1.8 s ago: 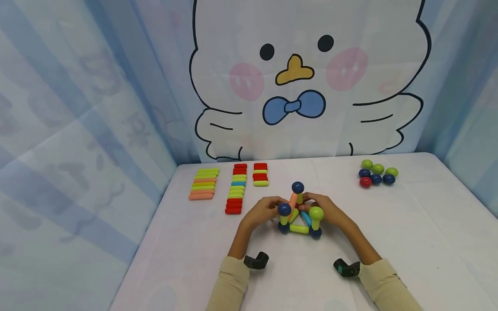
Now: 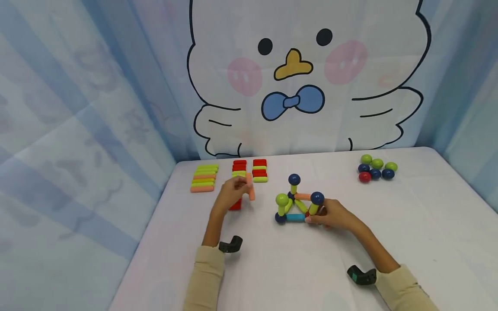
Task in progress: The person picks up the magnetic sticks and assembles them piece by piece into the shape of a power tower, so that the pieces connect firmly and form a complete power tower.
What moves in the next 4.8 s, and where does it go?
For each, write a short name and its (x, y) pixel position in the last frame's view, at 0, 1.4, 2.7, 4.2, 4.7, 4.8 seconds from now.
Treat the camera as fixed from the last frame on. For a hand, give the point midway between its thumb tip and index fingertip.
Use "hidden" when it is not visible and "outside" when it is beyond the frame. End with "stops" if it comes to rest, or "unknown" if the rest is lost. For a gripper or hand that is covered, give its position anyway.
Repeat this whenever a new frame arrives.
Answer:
magnetic stick and ball tower: (298, 205) (298, 205) (281, 214) stops
long orange magnetic stick: (251, 187) (289, 194) (277, 204) (286, 209) stops
long orange magnetic stick: (202, 188) (202, 188) (206, 211) (262, 204) (268, 205) (269, 205)
left hand: (252, 183) (273, 188) (207, 195) (265, 204) (274, 209) (274, 209)
right hand: (310, 215) (307, 216) (292, 208) (289, 222) stops

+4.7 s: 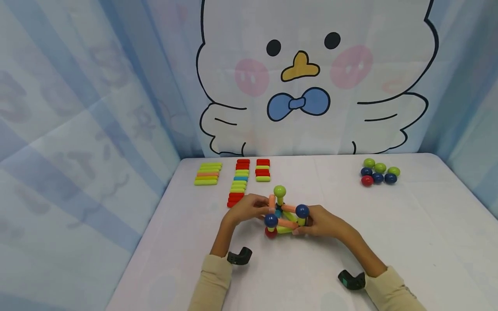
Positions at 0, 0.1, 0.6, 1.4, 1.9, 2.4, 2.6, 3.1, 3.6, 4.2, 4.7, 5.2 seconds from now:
magnetic stick and ball tower: (284, 216) (284, 216) (285, 215) (289, 209) stops
long orange magnetic stick: (289, 208) (288, 208) (289, 207) (294, 203) (295, 201) (296, 201) (296, 202) (296, 201) hidden hidden hidden hidden
long orange magnetic stick: (272, 204) (273, 204) (277, 206) (283, 199) (285, 197) (285, 199) (286, 199) (287, 196) (288, 193) (286, 195) stops
short red magnetic stick: (231, 206) (231, 206) (231, 206) (236, 205) (242, 205) (279, 194) (282, 192) (283, 195) (292, 202) (291, 205) stops
short red magnetic stick: (233, 200) (233, 200) (233, 200) (233, 200) (233, 200) (233, 200) (233, 200) (233, 200) (233, 200) (233, 200) (237, 201) (257, 193)
left hand: (276, 208) (277, 209) (279, 212) (238, 204) (246, 206) (282, 192) (284, 192) (286, 198) (291, 205) (271, 192) (237, 202) (259, 195)
right hand: (292, 221) (293, 221) (293, 222) (297, 220) (300, 221) (303, 210) (305, 207) (306, 207) (307, 205) (305, 209) (301, 218) (300, 221)

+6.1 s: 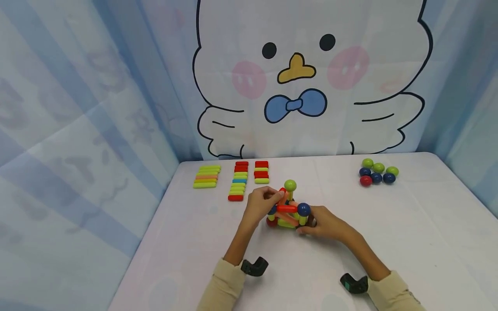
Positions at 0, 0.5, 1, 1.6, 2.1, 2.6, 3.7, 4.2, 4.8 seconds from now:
magnetic stick and ball tower: (288, 210) (288, 210) (295, 210) (291, 218) (288, 219) (288, 219) (287, 220) (288, 217) (288, 215)
short red magnetic stick: (287, 208) (287, 207) (298, 206) (299, 213) (296, 212) stops
short red magnetic stick: (282, 196) (282, 195) (286, 197) (282, 210) (280, 212) (282, 215) (278, 214) (277, 210) (277, 206)
short red magnetic stick: (236, 198) (236, 198) (237, 198) (255, 188) (279, 185) (289, 198) (287, 203) (290, 201) (291, 199)
left hand: (283, 193) (280, 186) (240, 197) (257, 190) (283, 187) (291, 196) (250, 187) (230, 191) (232, 193)
right hand: (298, 223) (298, 224) (309, 217) (303, 215) (304, 211) (303, 210) (301, 220) stops

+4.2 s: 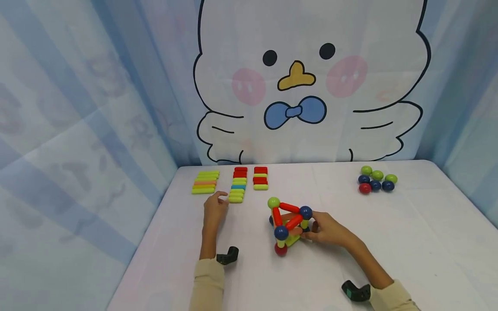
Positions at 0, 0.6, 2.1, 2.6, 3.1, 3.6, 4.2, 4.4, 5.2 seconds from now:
magnetic stick and ball tower: (288, 224) (288, 221) (289, 221) (290, 218) (295, 209) (296, 209) (297, 212) (297, 212) (295, 208)
short red magnetic stick: (293, 222) (293, 220) (293, 220) (294, 217) (298, 209) (297, 209) (302, 210) (298, 209) (298, 209)
short red magnetic stick: (277, 217) (277, 213) (277, 213) (279, 209) (285, 199) (286, 199) hidden hidden (285, 199)
short red magnetic stick: (289, 207) (291, 206) (291, 205) (293, 203) (301, 196) (301, 197) hidden hidden (301, 196)
short lime green magnetic stick: (235, 200) (235, 200) (276, 188) (279, 185) (290, 177) stops
short lime green magnetic stick: (236, 195) (236, 195) (236, 195) (238, 195) (242, 198) (282, 184) (316, 196) stops
left hand: (229, 197) (231, 198) (277, 187) (240, 191) (245, 199) (284, 185) (316, 196) (312, 191) (242, 192)
right hand: (301, 227) (300, 227) (299, 226) (301, 224) (306, 220) stops

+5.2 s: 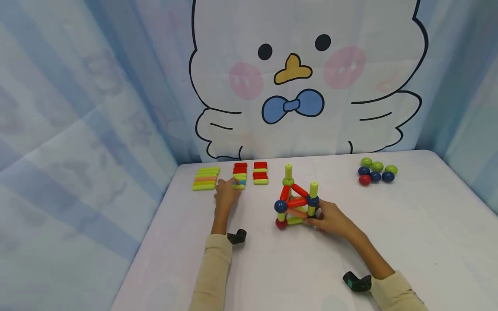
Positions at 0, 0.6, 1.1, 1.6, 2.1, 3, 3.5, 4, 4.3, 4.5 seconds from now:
short lime green magnetic stick: (239, 187) (257, 187) (278, 190) (279, 192) (278, 192) (279, 193) (278, 193) (279, 193) (279, 193) (282, 198)
red magnetic ball: (364, 180) (364, 180) (364, 180) (364, 180) (362, 180) (337, 175) (303, 157) (293, 160) stops
left hand: (242, 188) (262, 186) (281, 189) (282, 191) (283, 203) (287, 201) (286, 202) (283, 200) (281, 202) (280, 204)
right hand: (307, 214) (307, 215) (306, 215) (307, 215) (353, 180) (333, 173) (304, 157) (294, 158) (316, 160) (338, 162)

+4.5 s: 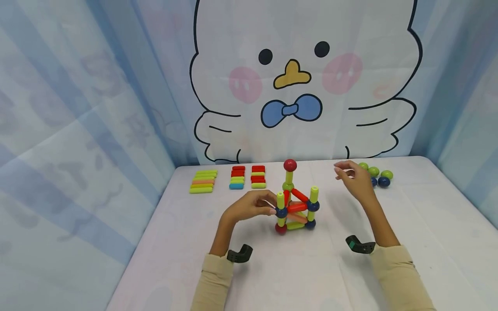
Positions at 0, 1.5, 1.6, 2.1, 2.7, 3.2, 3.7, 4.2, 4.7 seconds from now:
short red magnetic stick: (297, 208) (306, 211) (306, 211) (307, 211) (309, 208) (309, 201) (309, 198) stops
short red magnetic stick: (286, 198) (287, 204) (287, 204) (288, 208) (290, 210) (296, 211) (302, 209) (305, 207) (306, 206)
short lime green magnetic stick: (289, 177) (284, 185) (284, 186) (283, 188) (281, 190) (282, 194) (284, 198) (287, 199) (288, 199)
short lime green magnetic stick: (314, 194) (318, 191) (317, 191) (316, 191) (313, 188) (310, 184) (302, 178) stops
short lime green magnetic stick: (281, 200) (293, 212) (294, 212) (297, 214) (302, 213) (312, 210) (319, 202) (322, 198) (322, 199)
red magnetic ball: (290, 165) (284, 174) (284, 174) (283, 176) (281, 178) (281, 182) (282, 185) (285, 186) (287, 187)
dark blue magnetic ball: (373, 181) (340, 172) (333, 173) (318, 179) (314, 176) (310, 171) (302, 166) stops
dark blue magnetic ball: (360, 176) (360, 176) (360, 176) (360, 176) (360, 176) (360, 176) (353, 182) (337, 172) (324, 187)
left hand: (279, 207) (288, 196) (288, 196) (287, 199) (290, 201) (293, 201) (296, 205) (300, 201) (302, 200)
right hand: (335, 166) (337, 170) (332, 172) (319, 178) (337, 171) (359, 173) (347, 180) (334, 171) (323, 187)

